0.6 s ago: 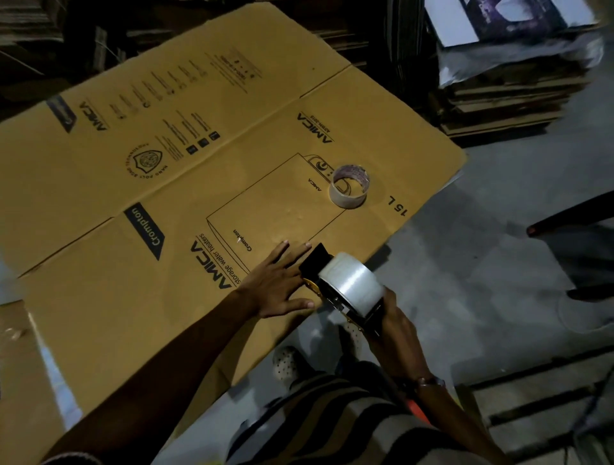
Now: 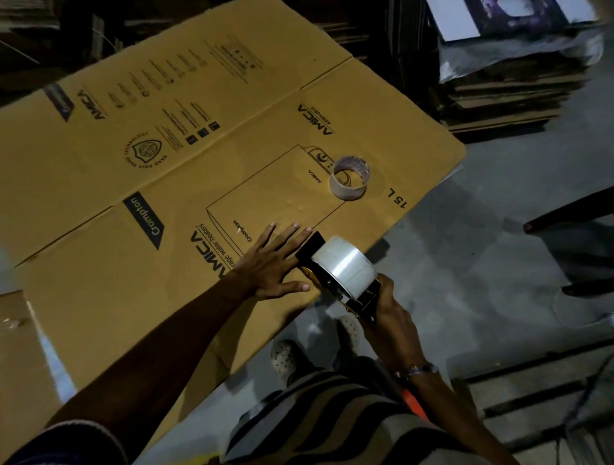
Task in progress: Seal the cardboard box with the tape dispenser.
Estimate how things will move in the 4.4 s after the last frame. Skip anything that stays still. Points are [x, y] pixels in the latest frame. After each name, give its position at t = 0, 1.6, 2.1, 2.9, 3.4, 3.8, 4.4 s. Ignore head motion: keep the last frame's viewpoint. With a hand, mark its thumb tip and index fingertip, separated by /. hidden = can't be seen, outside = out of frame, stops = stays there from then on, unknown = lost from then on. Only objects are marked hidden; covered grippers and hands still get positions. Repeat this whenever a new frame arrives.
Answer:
yellow and black tape dispenser: [340, 273] [402, 309] [400, 319] [399, 305] [368, 271] [311, 206] [256, 138]
left hand: [308, 286]/[313, 239] [333, 261]/[330, 230] [347, 267]/[350, 266] [361, 267]/[371, 263] [319, 240]/[324, 248] [261, 193]/[266, 199] [215, 156]/[219, 156]
right hand: [356, 310]/[370, 279] [400, 343]/[402, 335] [409, 357]/[406, 349] [410, 350]/[408, 332] [392, 307]/[388, 288] [338, 226]/[331, 206] [286, 148]/[274, 132]

